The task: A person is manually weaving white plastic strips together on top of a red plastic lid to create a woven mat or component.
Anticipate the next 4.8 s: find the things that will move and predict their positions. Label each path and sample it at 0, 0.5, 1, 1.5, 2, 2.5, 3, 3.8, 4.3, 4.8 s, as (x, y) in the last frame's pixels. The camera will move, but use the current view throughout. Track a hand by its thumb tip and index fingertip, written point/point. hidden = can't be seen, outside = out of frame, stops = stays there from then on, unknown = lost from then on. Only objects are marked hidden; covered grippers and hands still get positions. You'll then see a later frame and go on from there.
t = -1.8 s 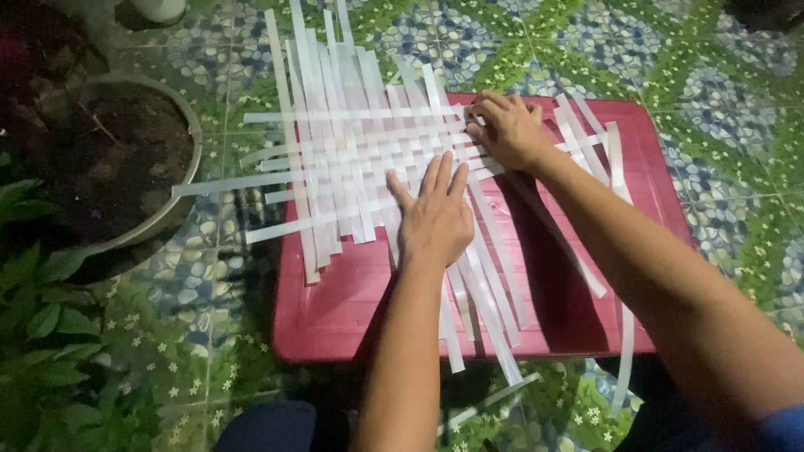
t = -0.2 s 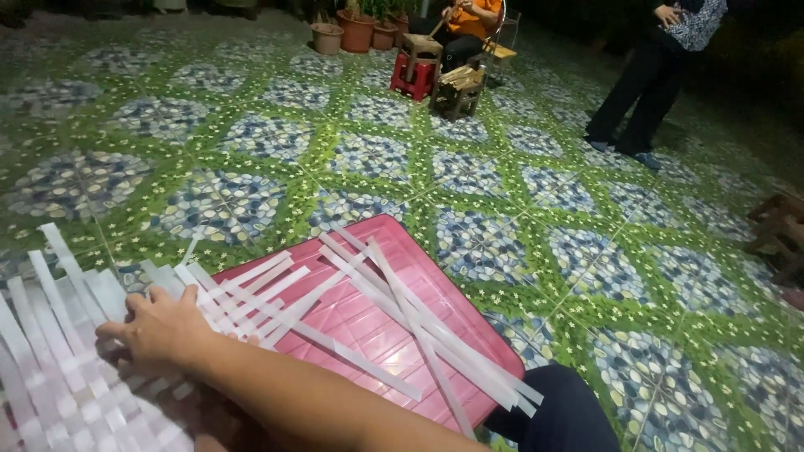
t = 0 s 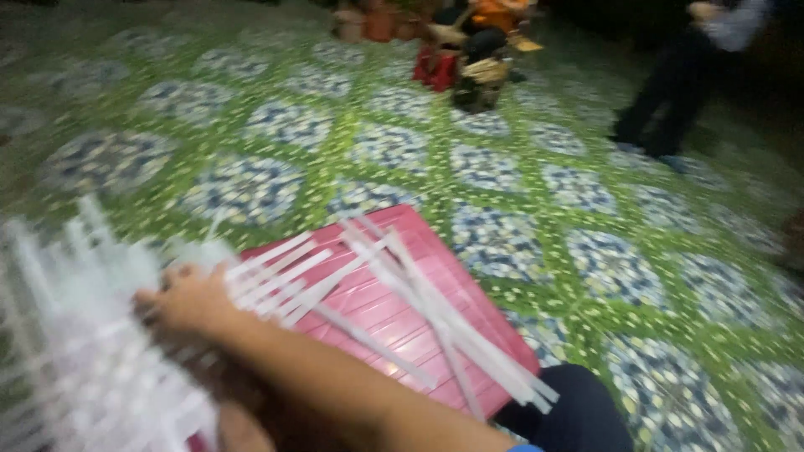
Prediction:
woven white plastic strip mat: (126, 345) (169, 355) (157, 377) (176, 391) (181, 394) (175, 393) (175, 401) (166, 406) (175, 403) (187, 398)
left hand: (265, 360)/(266, 327) (200, 350)/(220, 357) (141, 384)/(67, 366) (187, 396)/(126, 363) (190, 394)/(128, 372) (187, 396)/(129, 374) (167, 395)/(131, 370) (151, 393)/(138, 365) (170, 386)/(130, 371) (179, 391)/(133, 370)
right hand: (145, 330)/(138, 299) (175, 312)/(158, 295) (167, 327)/(150, 315) (185, 348)/(169, 339) (192, 351)/(173, 332) (198, 342)/(187, 331) (179, 374)/(184, 341) outside/(163, 351) outside/(167, 347) (366, 351)/(367, 338)

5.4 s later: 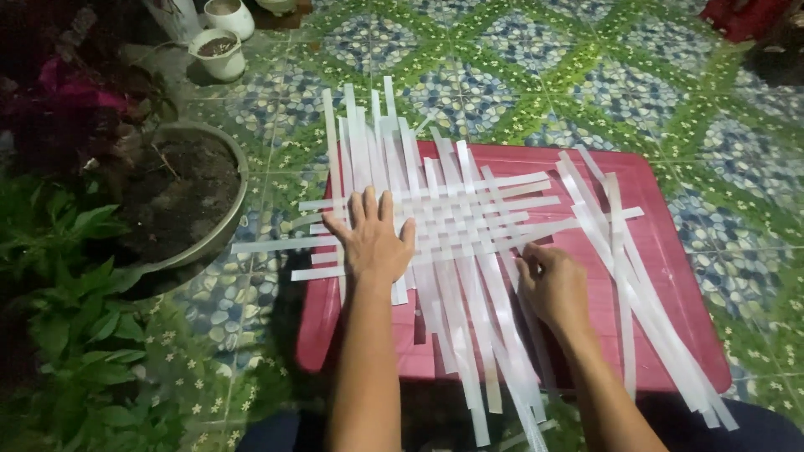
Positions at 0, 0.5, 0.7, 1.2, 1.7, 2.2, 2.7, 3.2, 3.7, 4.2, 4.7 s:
white plastic strip: (530, 266) (528, 262) (524, 255) (520, 254) (525, 257) (516, 257) (516, 262) (515, 262) hidden hidden hidden
right hand: (515, 265)/(522, 256) (526, 263)/(530, 257) (521, 253)/(527, 242) (514, 221)/(527, 210) (480, 219)/(504, 219) (481, 218)/(496, 214) (484, 221)/(495, 216) (483, 221)/(495, 215) (473, 207)/(482, 197) (447, 203)/(459, 188) (448, 206)/(457, 191)

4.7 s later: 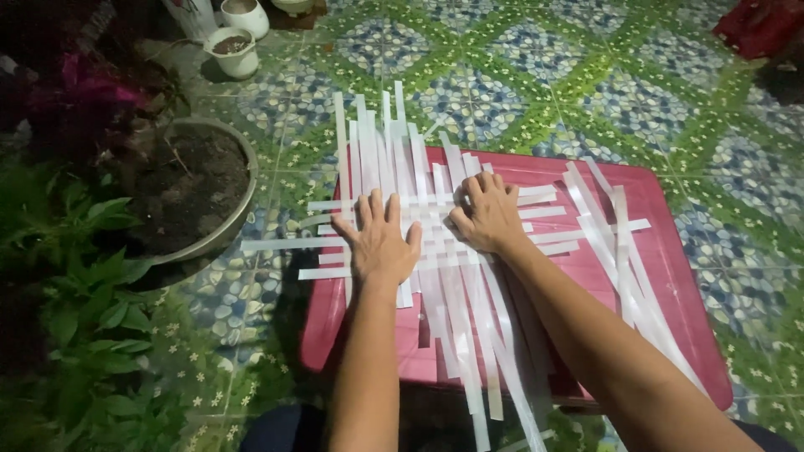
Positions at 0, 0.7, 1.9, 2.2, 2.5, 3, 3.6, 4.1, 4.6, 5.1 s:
left hand: (418, 224)/(395, 196) (418, 221)/(397, 194) (451, 219)/(423, 197) (449, 217)/(434, 185) (456, 222)/(458, 197) stops
right hand: (455, 212)/(464, 198) (456, 211)/(464, 199) (461, 210)/(463, 200) (463, 211)/(465, 200) (462, 210)/(465, 199) (501, 207)/(500, 190) (516, 264)/(508, 244) (518, 259)/(505, 237) (511, 220)/(511, 207) (501, 225)/(507, 209)

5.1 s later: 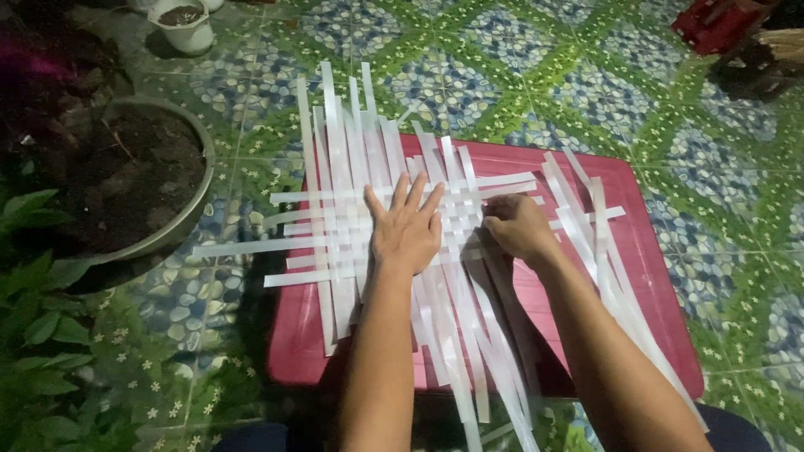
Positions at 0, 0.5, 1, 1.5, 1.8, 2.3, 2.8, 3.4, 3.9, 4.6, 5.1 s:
left hand: (437, 214)/(442, 188) (438, 215)/(443, 189) (437, 213)/(441, 188) (439, 213)/(434, 184) (439, 212)/(434, 183) (438, 214)/(434, 188) (439, 214)/(434, 186) (419, 213)/(391, 185) (420, 211)/(391, 183) (419, 204)/(393, 188) (421, 205)/(395, 191)
right hand: (484, 219)/(488, 201) (492, 225)/(485, 208) (450, 198)/(450, 176) (452, 202)/(448, 177) (449, 199)/(447, 182) stops

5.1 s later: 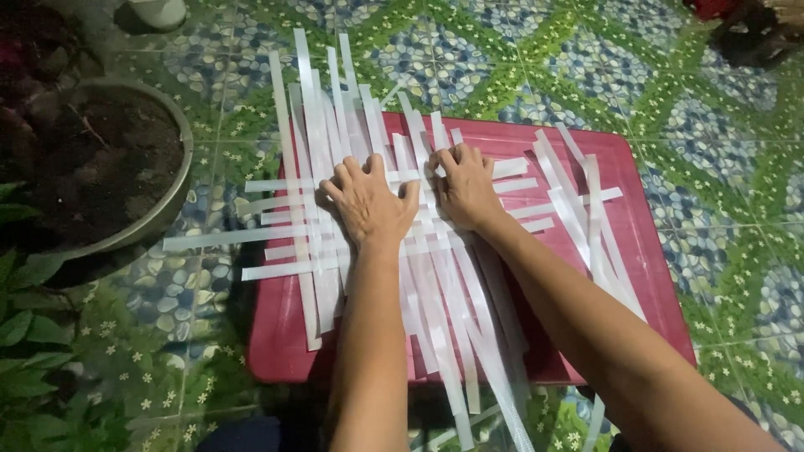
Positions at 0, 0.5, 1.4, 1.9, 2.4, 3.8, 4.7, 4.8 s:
woven white plastic strip mat: (371, 211) (370, 213) (390, 211) (394, 217) (394, 217) (379, 206) stops
white plastic strip: (598, 259) (598, 259) (598, 259) (595, 278) (596, 286) (589, 239) stops
left hand: (406, 190)/(378, 176) (397, 188)/(374, 172) (388, 178)/(364, 167) (297, 353)/(301, 333) (247, 439)/(215, 419) (463, 217)/(450, 182) stops
right hand: (439, 182)/(434, 169) (436, 181)/(434, 169) (612, 219)/(625, 193) (597, 321)/(630, 299) (621, 331)/(610, 319) (489, 199)/(484, 167) (483, 203)/(471, 186) (483, 203)/(470, 184)

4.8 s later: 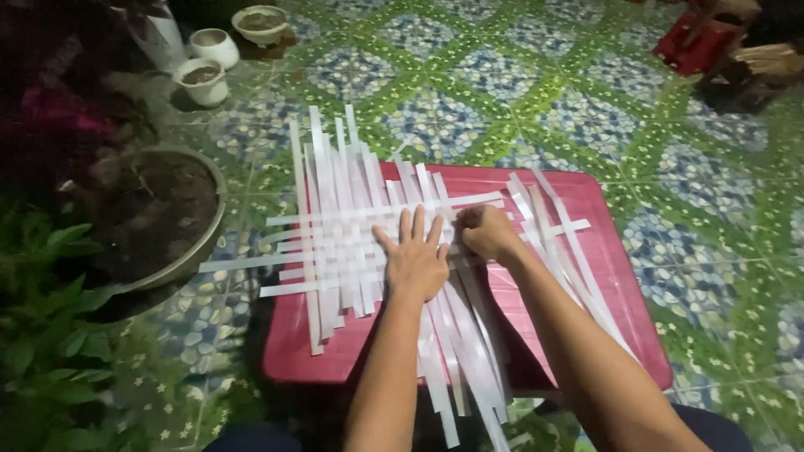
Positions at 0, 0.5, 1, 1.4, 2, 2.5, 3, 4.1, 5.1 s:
woven white plastic strip mat: (377, 242) (378, 242) (374, 246) (375, 244) (372, 244) (376, 242) (379, 244) (379, 247) (372, 268)
left hand: (444, 244)/(440, 218) (442, 245)/(435, 213) (437, 254)/(400, 213) (417, 260)/(401, 238) (409, 258)/(391, 231) (411, 251)/(394, 231) (395, 267)/(376, 250) (450, 244)/(413, 211) (445, 279)/(410, 245)
right hand: (466, 233)/(456, 218) (454, 215)/(443, 194) (421, 217)/(414, 201) (395, 211)/(388, 205) (389, 226)/(392, 206) (369, 228)/(359, 213) (362, 221)/(354, 212) (446, 218)/(436, 194) (564, 316)/(575, 297)

